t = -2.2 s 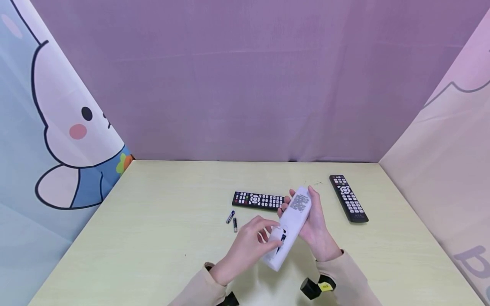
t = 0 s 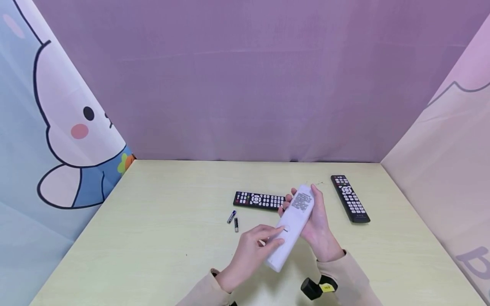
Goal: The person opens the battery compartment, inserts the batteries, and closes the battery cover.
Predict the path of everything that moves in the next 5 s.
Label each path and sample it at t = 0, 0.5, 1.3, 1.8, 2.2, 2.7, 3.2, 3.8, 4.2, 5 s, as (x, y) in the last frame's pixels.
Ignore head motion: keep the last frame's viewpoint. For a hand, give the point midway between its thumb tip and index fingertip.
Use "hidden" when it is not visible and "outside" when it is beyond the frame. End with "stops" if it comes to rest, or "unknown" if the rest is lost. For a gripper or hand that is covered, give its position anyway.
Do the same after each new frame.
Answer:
white remote control: (292, 227) (293, 228) (294, 224) (293, 221) (292, 218) (289, 214) (289, 219) (296, 211) (298, 194) (290, 179)
left hand: (282, 235) (280, 239) (281, 245) (279, 244) (276, 241) (273, 242) (275, 247) (263, 256) (252, 261) (240, 266)
right hand: (302, 186) (303, 187) (308, 185) (302, 185) (291, 193) (288, 203) (289, 208) (295, 200) (295, 187) (284, 177)

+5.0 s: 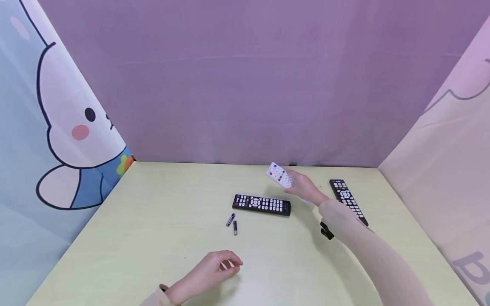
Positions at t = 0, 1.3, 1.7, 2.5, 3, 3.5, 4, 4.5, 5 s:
white remote control: (289, 182) (280, 188) (280, 191) (284, 191) stops
left hand: (239, 268) (240, 270) (240, 271) (241, 271) (241, 271) (239, 269) (238, 268) (232, 258) (233, 250)
right hand: (283, 180) (276, 188) (276, 191) (281, 184) (291, 184) (307, 186) (325, 187) (339, 189) (343, 194)

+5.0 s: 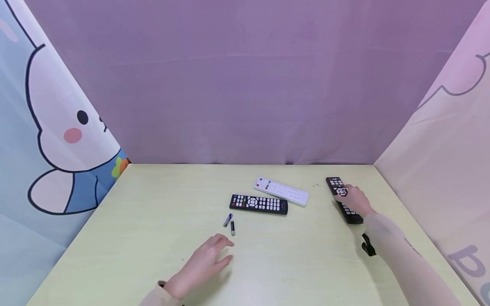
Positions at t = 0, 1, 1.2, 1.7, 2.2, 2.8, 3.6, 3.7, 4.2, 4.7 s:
black remote control: (344, 201) (344, 199) (346, 196) (338, 189) (329, 189) (315, 193) (299, 198) (298, 198) (301, 205) (303, 214)
left hand: (231, 251) (263, 238) (270, 237) (279, 231) (282, 220) (285, 212) (287, 209) (286, 210) (285, 217) (283, 226)
right hand: (339, 192) (340, 197) (341, 193) (338, 182) (330, 182) (321, 184) (305, 188) (304, 189) (302, 183) (309, 175)

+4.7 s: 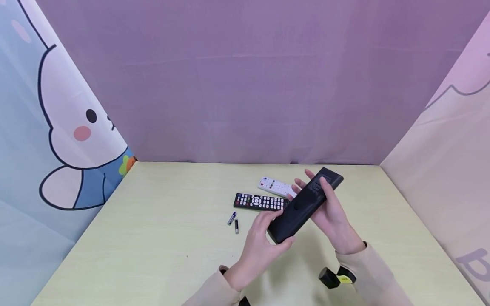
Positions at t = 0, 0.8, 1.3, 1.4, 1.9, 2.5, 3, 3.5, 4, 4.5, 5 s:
black remote control: (305, 205) (298, 214) (295, 217) (294, 217) (294, 219) stops
black battery cover: (288, 224) (284, 233) (280, 236) (280, 236) (280, 237) (282, 238) (282, 237) (283, 237) (280, 238) (273, 240) (270, 238)
left hand: (287, 225) (283, 238) (285, 235) (286, 235) (288, 236) (289, 237) (291, 236) (291, 236) (288, 237) (282, 237) (277, 235)
right hand: (313, 174) (313, 173) (305, 177) (304, 178) (302, 179) (298, 182) (303, 181) stops

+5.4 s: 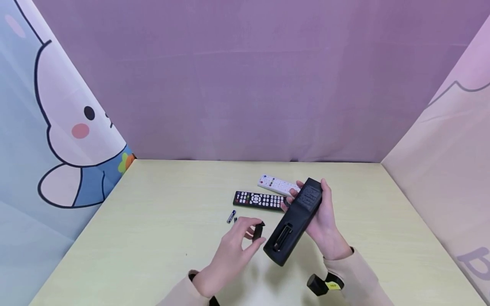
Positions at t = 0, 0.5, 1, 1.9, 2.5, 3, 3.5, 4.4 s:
black battery cover: (258, 231) (232, 230) (211, 223) (200, 223) (200, 226) (196, 228) stops
left hand: (262, 232) (236, 229) (213, 222) (204, 226) (204, 229) (208, 224) (222, 217) (231, 213)
right hand: (308, 180) (310, 181) (315, 182) stops

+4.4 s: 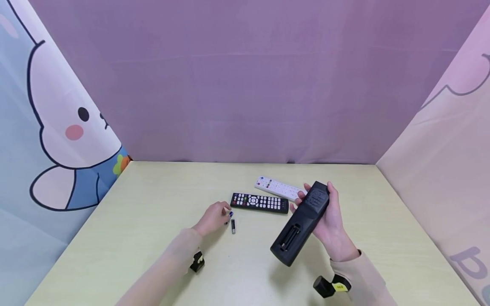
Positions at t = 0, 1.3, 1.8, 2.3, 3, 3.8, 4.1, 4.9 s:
black remote control: (301, 224) (299, 225) (298, 225) (296, 225) (289, 226) (290, 227) (290, 226) (293, 222)
blue and silver battery: (229, 217) (229, 216) (240, 220) (255, 224) (269, 230) (277, 237) stops
left hand: (229, 215) (231, 215) (242, 216) (255, 221) (270, 227) (280, 235) (280, 236) (285, 244)
right hand: (315, 183) (314, 184) (312, 184) (309, 184) (302, 184) stops

